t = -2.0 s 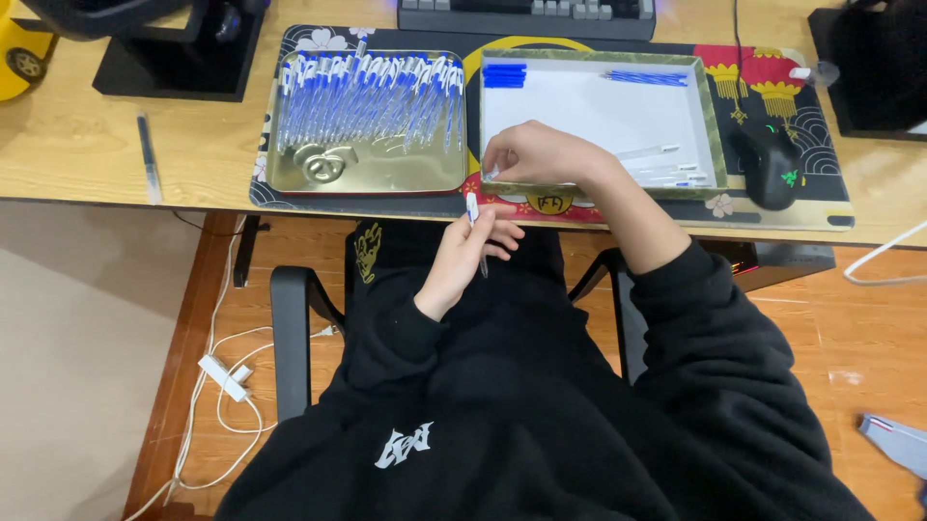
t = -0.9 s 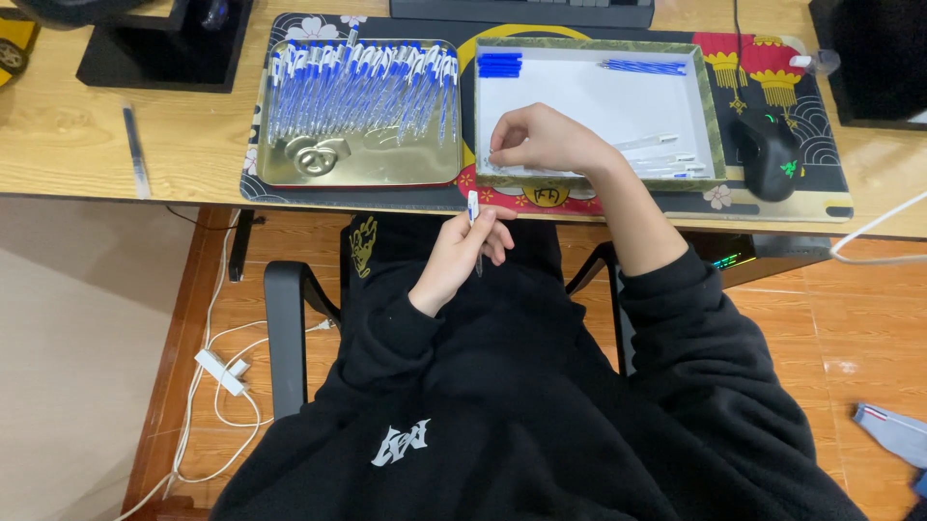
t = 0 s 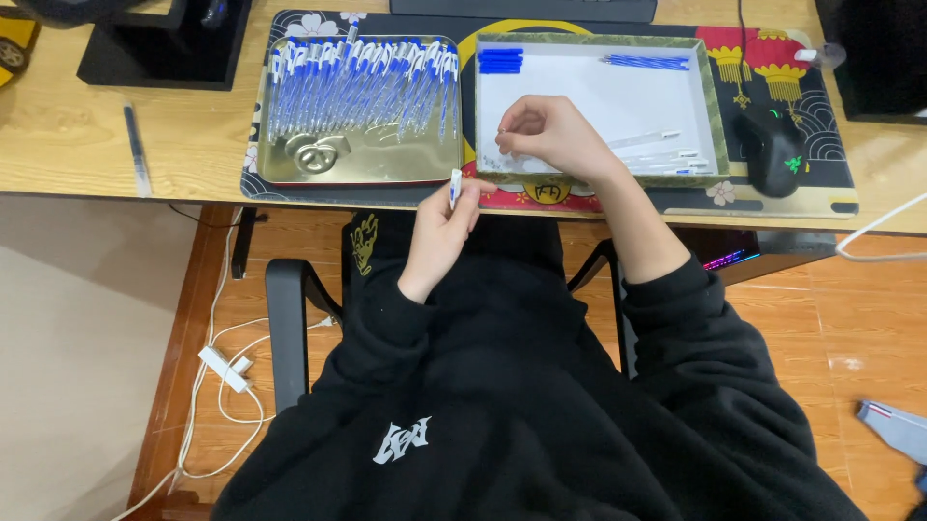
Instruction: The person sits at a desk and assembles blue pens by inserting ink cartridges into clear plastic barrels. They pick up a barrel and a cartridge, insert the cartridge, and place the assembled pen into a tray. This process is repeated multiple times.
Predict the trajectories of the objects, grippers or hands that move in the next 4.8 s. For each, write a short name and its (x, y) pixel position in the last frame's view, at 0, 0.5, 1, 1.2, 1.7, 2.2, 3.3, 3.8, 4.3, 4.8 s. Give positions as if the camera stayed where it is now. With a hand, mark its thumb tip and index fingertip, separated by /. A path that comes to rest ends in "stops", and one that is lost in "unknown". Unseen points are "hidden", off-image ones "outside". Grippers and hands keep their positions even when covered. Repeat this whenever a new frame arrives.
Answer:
clear pen barrel with white clip: (453, 195) (485, 213) (491, 215) (492, 216) (498, 210) (490, 209) (459, 180) (484, 158) (483, 174) (465, 174)
thin blue ink cartridge: hidden hidden hidden hidden hidden hidden (587, 129) (642, 132) (535, 157) hidden
left hand: (472, 187)/(493, 188) (503, 211)/(513, 187) (508, 215)/(512, 196) (507, 214)/(511, 196) (509, 209)/(518, 198) (505, 209)/(509, 201) (448, 171)/(469, 161) (495, 154)/(494, 136) (504, 178)/(506, 157) (480, 174)/(484, 160)
right hand: (499, 146)/(497, 134) (513, 203)/(511, 189) (512, 210)/(511, 199) (513, 204)/(507, 194) (630, 66)/(639, 74) (626, 62)/(630, 54) (590, 122)/(566, 109) (607, 140)/(590, 131) (508, 175)/(507, 144) (503, 72)/(500, 74)

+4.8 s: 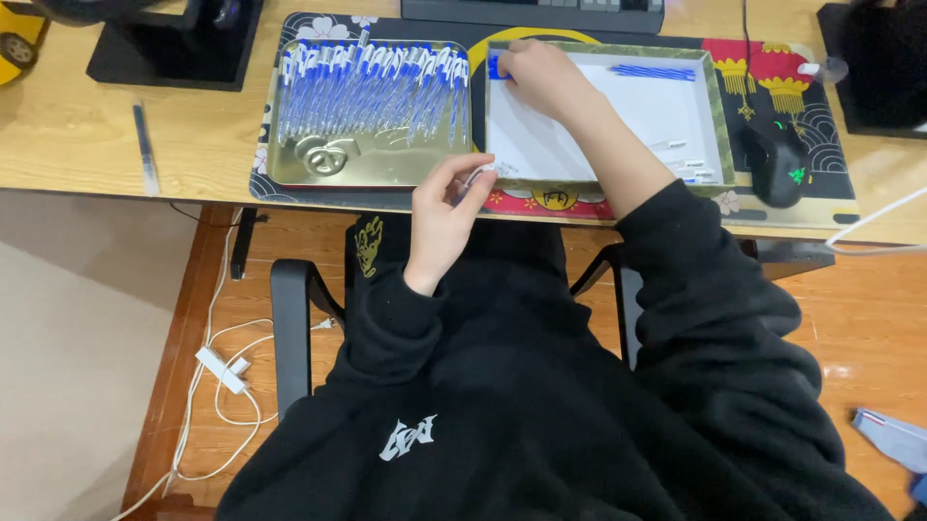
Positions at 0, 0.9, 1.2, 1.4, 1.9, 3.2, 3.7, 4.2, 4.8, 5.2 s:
clear pen barrel with white clip: (475, 175) (487, 187) (462, 182) (492, 209) (503, 226) (499, 222) (503, 223) (504, 221) (495, 217) (482, 207)
blue pen plunger: hidden hidden (516, 157) (543, 203) (546, 207) (542, 203) (540, 205) (537, 206) (535, 207) (532, 197)
left hand: (491, 175)/(494, 161) (507, 180)/(514, 173) (484, 170)/(488, 160) (522, 200)/(526, 193) (537, 222)/(534, 212) (524, 214)/(523, 190) (524, 219)/(526, 186) (523, 219)/(525, 184) (517, 218)/(526, 187) (519, 208)/(524, 171)
right hand: (510, 75)/(508, 77) (524, 74)/(530, 84) (517, 163)/(510, 151) (533, 207)/(533, 197) (542, 205)/(543, 198) (543, 204)/(540, 192) (538, 206)/(533, 188) (539, 202)/(538, 192) (542, 206)/(532, 198) (540, 206)/(528, 185)

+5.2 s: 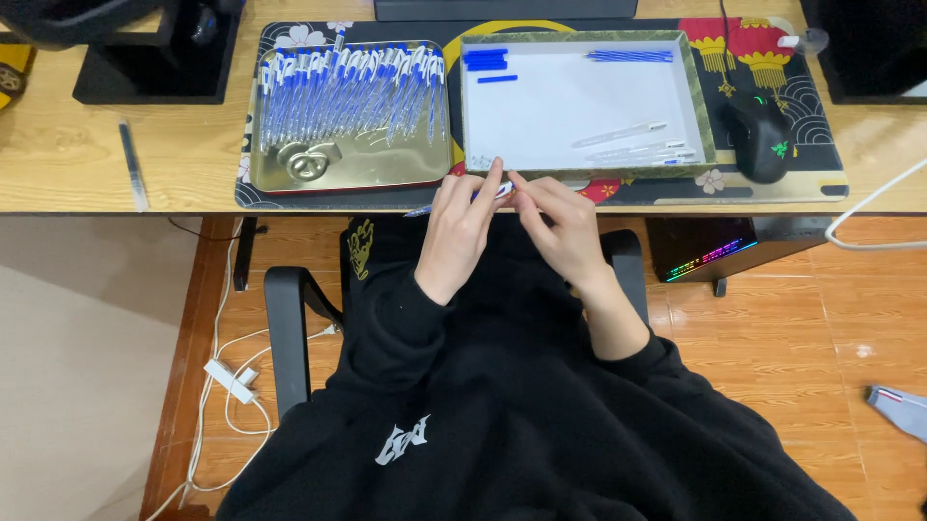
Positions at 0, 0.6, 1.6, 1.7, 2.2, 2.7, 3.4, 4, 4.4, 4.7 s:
clear pen barrel with white clip: (463, 200) (503, 204) (279, 77) hidden hidden hidden hidden hidden hidden hidden
blue pen plunger: (511, 187) (536, 194) hidden hidden hidden hidden hidden hidden hidden hidden
clear pen barrel with white clip: (620, 133) (620, 133) (620, 133) (620, 133) (597, 65) (479, 178) (468, 195) (469, 195) (484, 210) (480, 206)
left hand: (500, 199)/(502, 162) (519, 212)/(519, 185) (304, 71)/(287, 32) (339, 70)/(328, 49) (398, 92)/(385, 56) (488, 195)/(462, 151) (470, 202)/(457, 175) (473, 204)/(476, 183) (491, 218)/(490, 197) (487, 213)/(484, 194)
right hand: (520, 194)/(506, 175) (600, 190)/(596, 116) (628, 94)/(619, 91) (624, 115)/(623, 108) (615, 90)/(605, 86) (509, 145)/(481, 139) (486, 163)/(484, 158) (493, 138)/(493, 127) (498, 202)/(504, 191) (493, 204)/(490, 188)

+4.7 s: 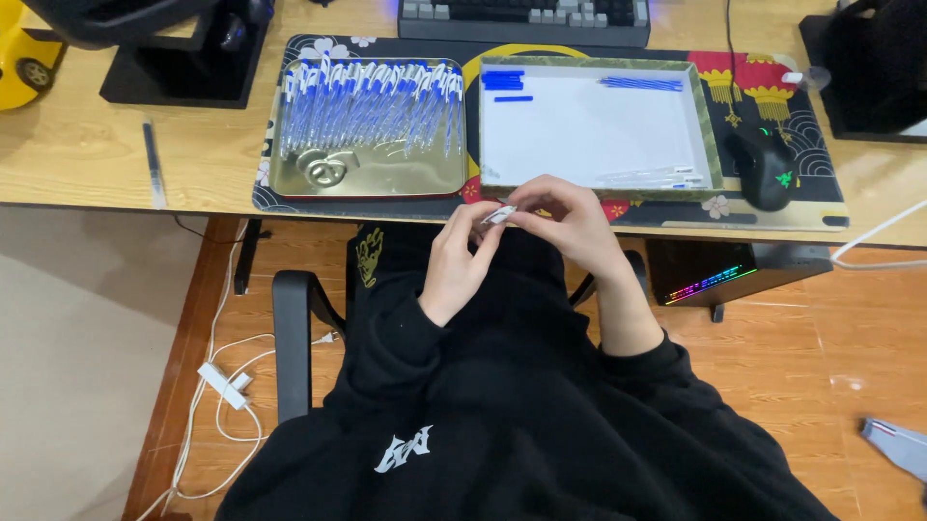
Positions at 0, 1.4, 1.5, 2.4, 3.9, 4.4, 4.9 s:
clear pen barrel with white clip: (495, 217) (481, 214) (478, 215) (495, 237) (462, 231) (497, 253) (492, 255)
thin blue ink cartridge: hidden (712, 157) (647, 182) (560, 195) hidden hidden hidden
blue pen plunger: (513, 98) (513, 98) (513, 98) (513, 98) (534, 175) (547, 232) (541, 233)
left hand: (501, 224)/(500, 206) (492, 219)/(491, 208) (490, 218)/(493, 194) (509, 238)/(518, 218) (485, 220)/(491, 204) (525, 247)/(526, 236) (523, 246)/(523, 237)
right hand: (509, 216)/(507, 200) (695, 136)/(701, 118) (626, 174)/(635, 158) (539, 201)/(537, 197) (528, 179)/(520, 167) (538, 236)/(535, 232) (534, 236)/(531, 231)

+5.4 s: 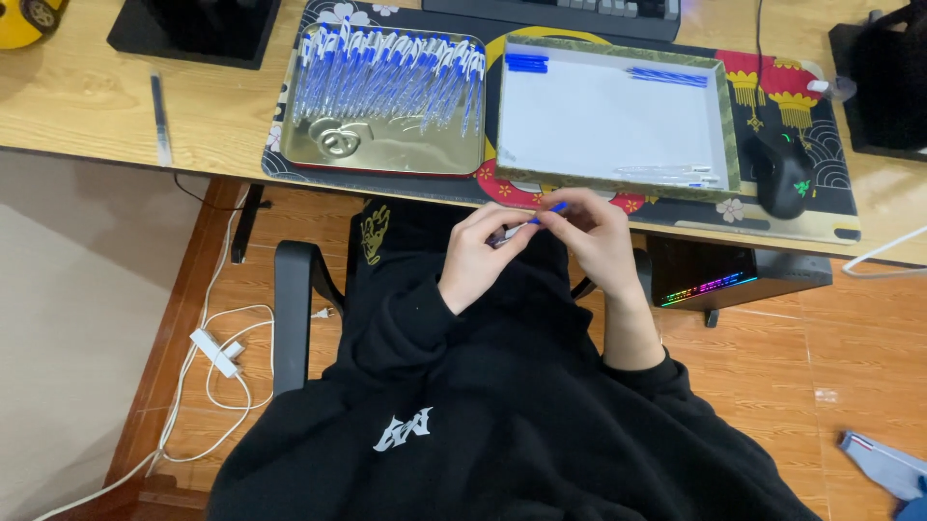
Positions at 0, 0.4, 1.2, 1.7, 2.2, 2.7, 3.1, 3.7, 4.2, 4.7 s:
clear pen barrel with white clip: (504, 234) (505, 231) (510, 208) (512, 204) (519, 221) (532, 216) (311, 62) (310, 53) (317, 51) hidden
blue pen plunger: (547, 214) (543, 212) (520, 200) (533, 192) (551, 201) (569, 210) hidden hidden hidden hidden
clear pen barrel with white clip: hidden hidden hidden hidden hidden hidden hidden hidden (662, 153) (542, 151)
left hand: (534, 226)/(534, 217) (530, 223)/(533, 214) (514, 213)/(523, 189) (515, 214)/(519, 190) (551, 228)/(560, 203) (540, 224)/(543, 205) (344, 66)/(338, 46) (317, 43)/(308, 50) (317, 36)/(302, 20) (541, 163)/(540, 124)
right hand: (542, 213)/(541, 197) (552, 207)/(547, 201) (529, 220)/(519, 190) (612, 192)/(604, 159) (585, 220)/(616, 144) (623, 218)/(656, 141) (696, 152)/(719, 118) (693, 127)/(686, 122) (678, 147)/(674, 145) (564, 142)/(537, 139)

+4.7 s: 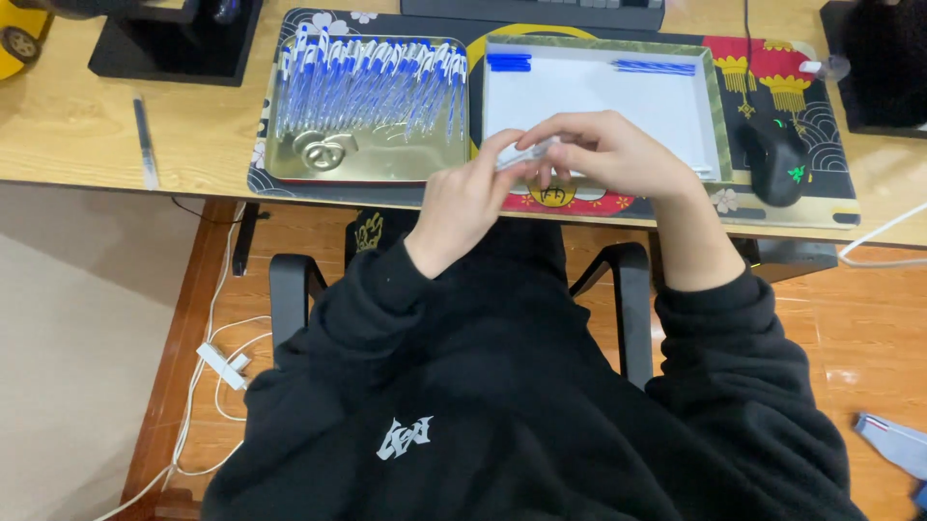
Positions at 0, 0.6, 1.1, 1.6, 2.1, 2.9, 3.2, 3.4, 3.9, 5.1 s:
clear pen barrel with white clip: (527, 153) (447, 164) (464, 174) (467, 175) (476, 185) (477, 185) (478, 188) (476, 186) (481, 196) (483, 204)
thin blue ink cartridge: hidden hidden hidden hidden hidden hidden hidden hidden (601, 133) (542, 175)
left hand: (522, 169)/(519, 129) (447, 175)/(446, 161) (465, 185)/(461, 170) (472, 186)/(467, 172) (486, 195)/(486, 179) (483, 192)/(481, 184) (486, 194)/(485, 184) (482, 190)/(480, 183) (497, 196)/(505, 178) (509, 198)/(511, 187)
right hand: (542, 148)/(516, 145) (493, 143)/(503, 149) (522, 140)/(520, 140) (500, 133)/(502, 127) (493, 179)/(495, 166) (648, 73)/(652, 73) (647, 70)/(660, 70) (656, 64)/(665, 67) (588, 127)/(587, 112) (525, 191)/(517, 180)

